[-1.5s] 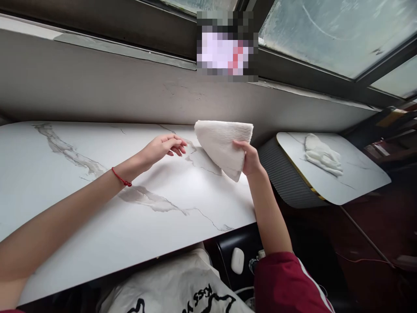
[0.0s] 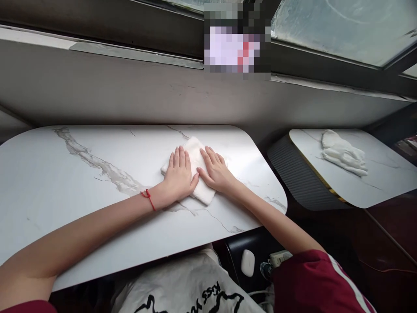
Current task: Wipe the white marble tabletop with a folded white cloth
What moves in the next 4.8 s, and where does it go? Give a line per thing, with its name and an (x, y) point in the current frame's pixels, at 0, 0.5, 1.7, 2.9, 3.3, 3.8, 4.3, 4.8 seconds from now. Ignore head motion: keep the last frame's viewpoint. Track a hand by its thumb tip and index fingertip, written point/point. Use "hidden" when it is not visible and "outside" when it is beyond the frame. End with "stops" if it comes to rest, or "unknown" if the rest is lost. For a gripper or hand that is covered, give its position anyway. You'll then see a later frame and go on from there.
folded white cloth: (192, 170) (193, 140) (203, 215) (184, 196) (165, 161) (144, 144) (141, 150) (133, 203)
left hand: (197, 172)/(186, 152) (192, 137)/(189, 125) (207, 215)/(207, 186) (193, 195)/(188, 174) (167, 158)/(162, 142) (142, 139)/(140, 129) (141, 147)/(138, 136) (132, 196)/(132, 175)
right hand: (198, 168)/(200, 151) (194, 139)/(201, 127) (210, 215)/(218, 188) (185, 202)/(192, 166) (160, 165)/(173, 139) (139, 147)/(154, 125) (136, 153)/(153, 131) (129, 210)/(138, 188)

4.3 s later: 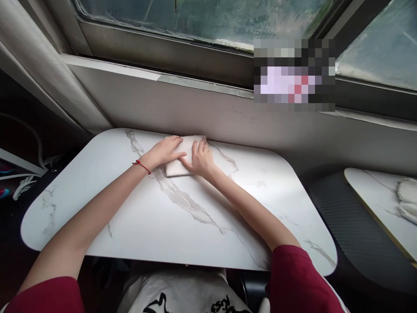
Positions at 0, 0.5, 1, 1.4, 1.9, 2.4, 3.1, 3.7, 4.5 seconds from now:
folded white cloth: (184, 156) (172, 201) (161, 236) (160, 235) (151, 182) (156, 165) (148, 152) (146, 157) (101, 213)
left hand: (185, 153)/(184, 144) (175, 195)/(176, 177) (155, 235)/(157, 205) (160, 235)/(156, 202) (154, 180)/(146, 164) (161, 165)/(155, 149) (149, 152)/(141, 140) (146, 159)/(138, 148) (104, 214)/(94, 197)
right hand: (180, 158)/(196, 142) (167, 206)/(176, 189) (167, 258)/(155, 241) (161, 250)/(169, 214) (154, 186)/(162, 165) (159, 169)/(169, 152) (152, 153)/(156, 141) (150, 160)/(154, 147) (111, 216)/(114, 191)

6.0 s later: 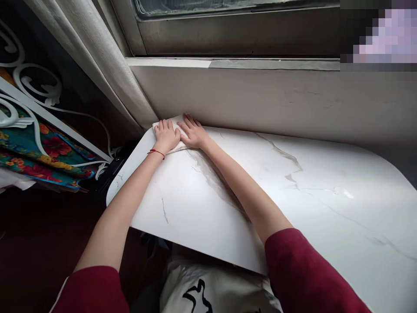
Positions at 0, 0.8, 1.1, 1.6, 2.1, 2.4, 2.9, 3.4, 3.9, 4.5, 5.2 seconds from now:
folded white cloth: (175, 134) (179, 144) (177, 175) (161, 197) (163, 196) (165, 187) (196, 148) (207, 139) (208, 155) (227, 207) (232, 177)
left hand: (176, 129)/(171, 122) (182, 144)/(175, 131) (180, 172)/(174, 155) (166, 196)/(155, 178) (168, 195)/(159, 176) (171, 184)/(165, 167) (198, 143)/(193, 131) (209, 135)/(204, 125) (211, 150)/(203, 138) (233, 199)/(226, 175) (241, 171)/(234, 152)
right hand: (179, 134)/(179, 123) (185, 151)/(184, 136) (184, 182)/(186, 161) (171, 209)/(165, 180) (171, 204)/(167, 180) (173, 193)/(168, 167) (199, 151)/(197, 133) (209, 143)/(209, 127) (212, 158)/(210, 141) (240, 215)/(237, 187) (244, 184)/(240, 159)

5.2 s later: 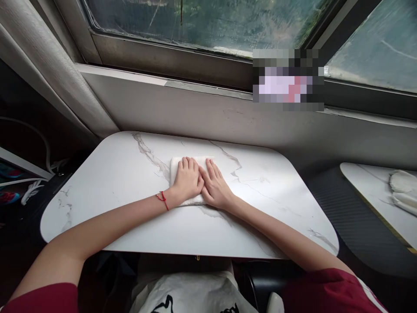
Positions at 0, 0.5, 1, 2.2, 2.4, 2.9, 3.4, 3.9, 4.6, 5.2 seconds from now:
folded white cloth: (192, 181) (201, 151) (200, 149) (226, 213) (228, 223) (236, 229) (234, 224) (234, 190) (232, 155) (232, 157)
left hand: (199, 175)/(193, 160) (205, 147)/(199, 142) (204, 146)/(199, 141) (232, 205)/(232, 187) (232, 216)/(236, 198) (236, 252)/(254, 205) (241, 245)/(251, 199) (235, 191)/(238, 170) (232, 152)/(232, 142) (233, 152)/(233, 143)
right hand: (202, 185)/(197, 165) (206, 154)/(204, 143) (205, 153)/(204, 140) (238, 212)/(233, 194) (242, 223)/(238, 200) (236, 233)/(255, 206) (230, 231)/(253, 200) (229, 197)/(240, 170) (229, 157)/(234, 141) (232, 158)/(236, 144)

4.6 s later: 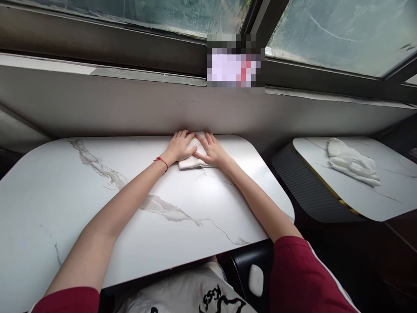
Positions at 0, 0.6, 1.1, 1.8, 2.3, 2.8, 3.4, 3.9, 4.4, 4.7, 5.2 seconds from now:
folded white cloth: (196, 150) (196, 153) (209, 174) (257, 229) (266, 201) (232, 154) (223, 158) (233, 217) (225, 205) (214, 183) (197, 158)
left hand: (195, 148)/(194, 137) (196, 147)/(195, 137) (213, 170)/(211, 156) (245, 232)/(253, 207) (255, 209)/(256, 184) (228, 157)/(227, 146) (218, 162)/(215, 153) (227, 225)/(226, 202) (223, 215)/(223, 194) (208, 190)/(207, 169) (192, 162)/(189, 147)
right hand: (193, 154)/(197, 136) (195, 155)/(198, 138) (217, 180)/(217, 164) (248, 223)/(263, 203) (256, 196)/(264, 178) (227, 150)/(235, 140) (218, 154)/(224, 141) (230, 210)/(234, 186) (225, 202)/(230, 180) (208, 180)/(215, 162) (192, 156)/(199, 142)

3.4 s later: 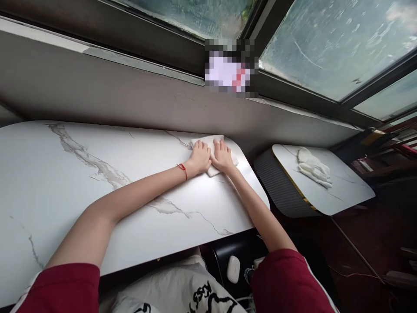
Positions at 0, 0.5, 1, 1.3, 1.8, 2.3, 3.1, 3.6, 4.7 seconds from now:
folded white cloth: (214, 156) (221, 209) (214, 199) (204, 179) (189, 154) (185, 145) (182, 153) (201, 191) (168, 205)
left hand: (209, 159)/(206, 150) (215, 217)/(215, 196) (211, 208)/(212, 189) (198, 185)/(198, 165) (184, 158)/(182, 143) (177, 146)/(178, 134) (181, 148)/(181, 142) (205, 184)/(203, 165) (167, 220)/(166, 175)
right hand: (209, 152)/(215, 141) (218, 203)/(223, 181) (214, 196)/(219, 176) (199, 176)/(206, 159) (184, 152)/(192, 139) (178, 142)/(188, 131) (185, 150)/(188, 138) (206, 188)/(209, 181) (169, 222)/(170, 175)

